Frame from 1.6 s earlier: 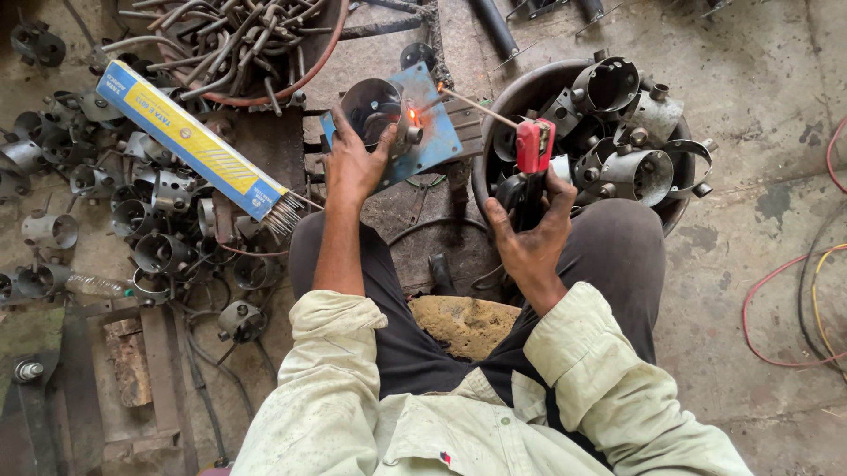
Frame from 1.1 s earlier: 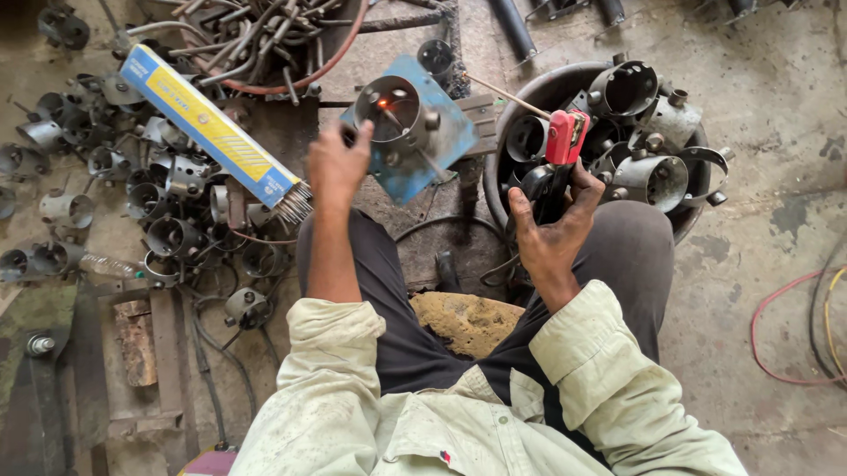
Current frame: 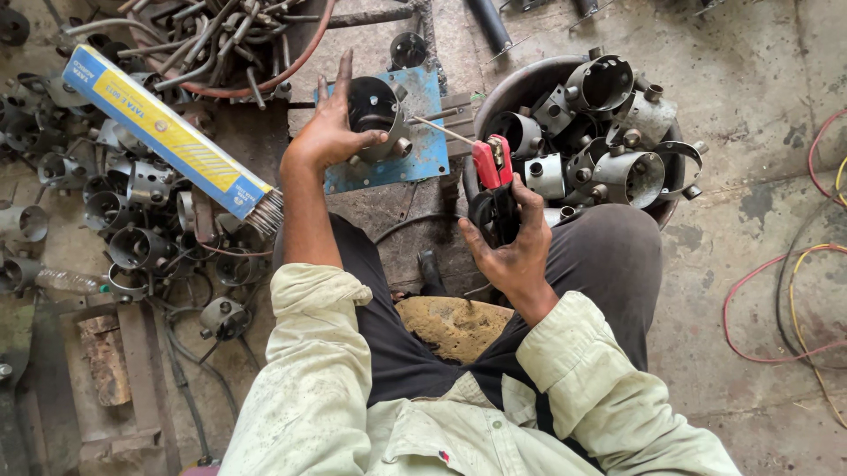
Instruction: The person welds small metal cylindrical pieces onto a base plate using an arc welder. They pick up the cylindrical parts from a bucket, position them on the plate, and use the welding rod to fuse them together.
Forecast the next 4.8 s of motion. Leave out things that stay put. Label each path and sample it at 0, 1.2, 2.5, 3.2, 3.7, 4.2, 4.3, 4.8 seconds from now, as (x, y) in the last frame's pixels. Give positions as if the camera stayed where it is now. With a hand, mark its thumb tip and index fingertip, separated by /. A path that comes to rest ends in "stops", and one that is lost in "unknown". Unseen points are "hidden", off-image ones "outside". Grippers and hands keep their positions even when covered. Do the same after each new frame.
red and black electrode holder with welding rod: (496, 182) (491, 181) (505, 176) (500, 178) (499, 179) (502, 175) (511, 175) (514, 168)
right hand: (464, 220)/(510, 184) (460, 222)/(506, 183) (470, 211)/(508, 185) (468, 212)/(511, 186) (467, 214)/(507, 182) (470, 210)/(512, 179) (473, 207)/(517, 181) (480, 203)/(526, 177)

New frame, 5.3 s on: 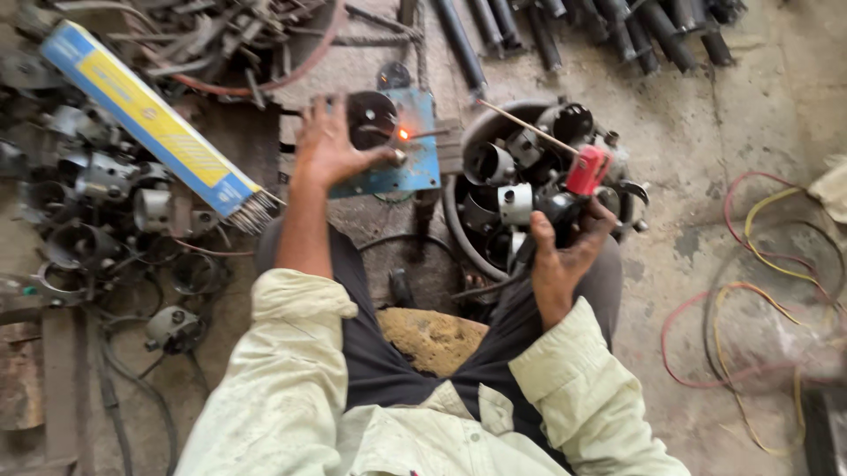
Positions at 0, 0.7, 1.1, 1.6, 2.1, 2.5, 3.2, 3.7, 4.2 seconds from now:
red and black electrode holder with welding rod: (577, 189) (588, 207) (573, 204) (597, 222) (594, 215) (595, 218) (610, 225) (700, 270) (710, 286)
metal cylinder with bent rod attached: (373, 127) (263, 85) outside outside hidden hidden hidden hidden hidden
bent metal rod: hidden hidden hidden hidden (265, 41) (403, 153) (411, 162) (428, 159) (442, 177)
left hand: (393, 163)/(337, 89) (243, 103)/(249, 90) (76, 183)/(19, 191) (295, 34)/(263, 17) (266, 32)/(266, 28) (376, 147)/(371, 136) (353, 164)/(375, 144) (384, 155)/(394, 140) (588, 267)/(618, 215)
right hand: (539, 214)/(588, 196) (565, 223)/(599, 207) (555, 218)/(585, 204) (576, 235)/(610, 222) (568, 231)/(603, 217) (564, 233)/(600, 223) (583, 235)/(618, 227) (693, 276)/(708, 273) (739, 304)/(714, 271)

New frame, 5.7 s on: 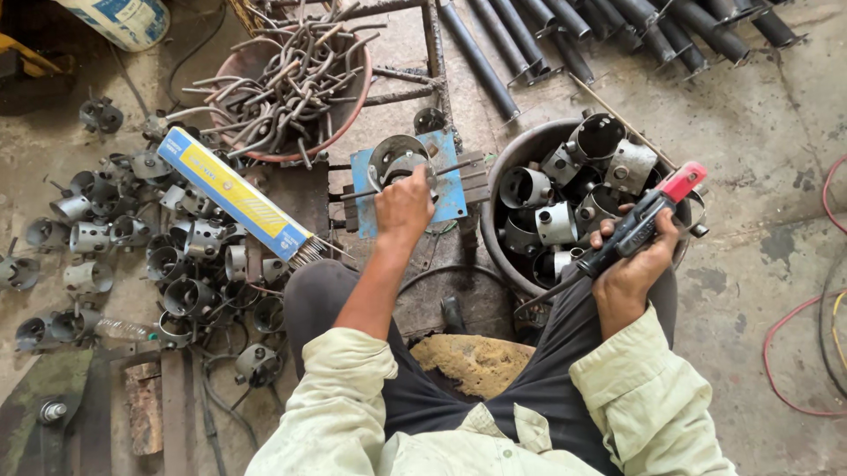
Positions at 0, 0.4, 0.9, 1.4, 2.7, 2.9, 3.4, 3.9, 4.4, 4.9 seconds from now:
red and black electrode holder with welding rod: (654, 208) (651, 202) (649, 205) (587, 203) (487, 233) (484, 233) (488, 230) (484, 229) stops
bent metal rod: (408, 181) (408, 181) (408, 181) (408, 181) (440, 181) stops
left hand: (423, 186)/(421, 179) (418, 181)/(418, 177) (414, 196)/(397, 118) (405, 199)/(398, 126) (387, 198)/(405, 128) (387, 199)/(406, 129) (394, 194)/(407, 127) stops
right hand: (672, 214)/(636, 209) (669, 211)/(639, 204) (662, 211)/(633, 206) (550, 228)/(598, 207) (460, 262)/(497, 226) (460, 262)/(496, 227) (461, 261)/(499, 226) (459, 259)/(496, 223) stops

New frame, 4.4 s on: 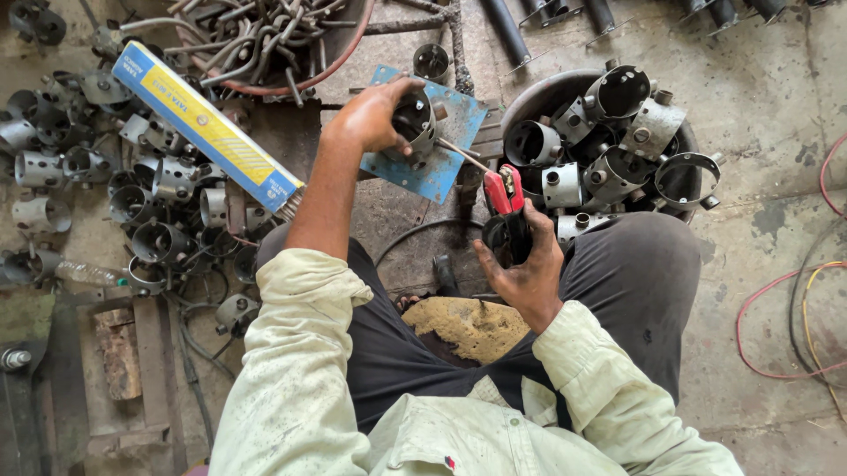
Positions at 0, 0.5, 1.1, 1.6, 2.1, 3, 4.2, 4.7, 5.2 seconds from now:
left hand: (405, 159)/(422, 82) (405, 158)/(420, 81) (390, 134)/(418, 81) (400, 140)/(416, 82) (391, 142)/(400, 45) (407, 158)/(387, 46) (411, 128)/(390, 74) (408, 157)/(386, 49) (403, 112)/(392, 56)

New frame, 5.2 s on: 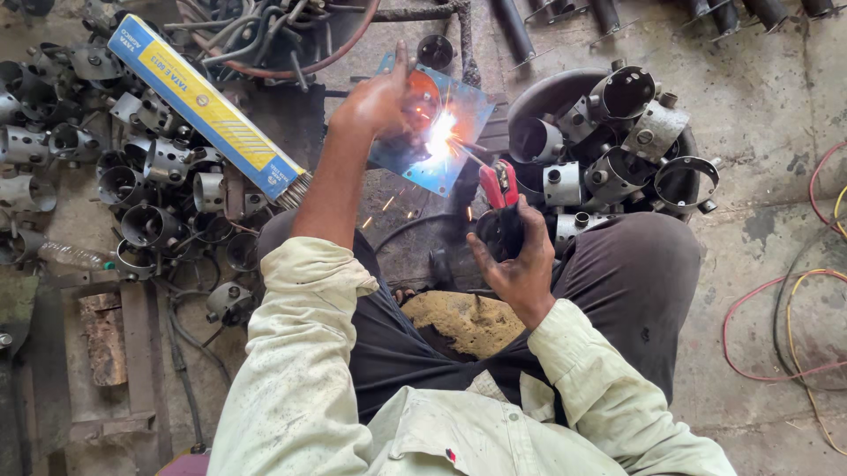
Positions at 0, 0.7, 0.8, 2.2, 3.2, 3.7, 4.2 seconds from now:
red and black electrode holder with welding rod: (503, 205) (552, 190) (554, 189) (522, 185) (512, 184) (507, 181) (503, 182)
bent metal rod: (464, 143) (464, 143) (458, 139) (464, 118) stops
left hand: (406, 101)/(397, 44) (407, 137)/(405, 46) (403, 144)/(417, 53) (414, 136)/(402, 51) (409, 135)/(409, 57) (414, 137)/(408, 54) (402, 123)/(407, 56)
right hand: (472, 236)/(514, 204) (509, 218)/(561, 191) (511, 216)/(565, 188) (485, 216)/(535, 187) (475, 214)/(524, 182) (473, 213)/(521, 180) (471, 213)/(517, 178)

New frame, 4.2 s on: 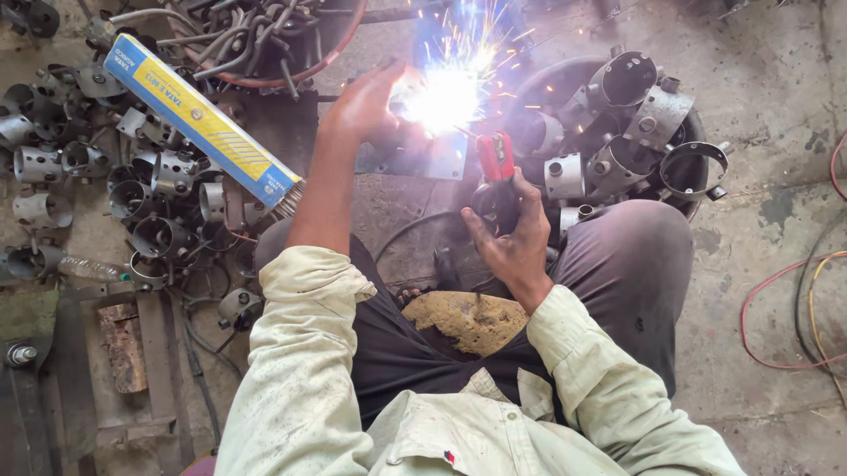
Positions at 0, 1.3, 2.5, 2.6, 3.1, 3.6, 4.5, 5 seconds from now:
left hand: (399, 124)/(401, 57) (407, 130)/(384, 31) (411, 134)/(386, 30) (413, 134)/(387, 30) (405, 126)/(389, 27) (411, 133)/(387, 28) stops

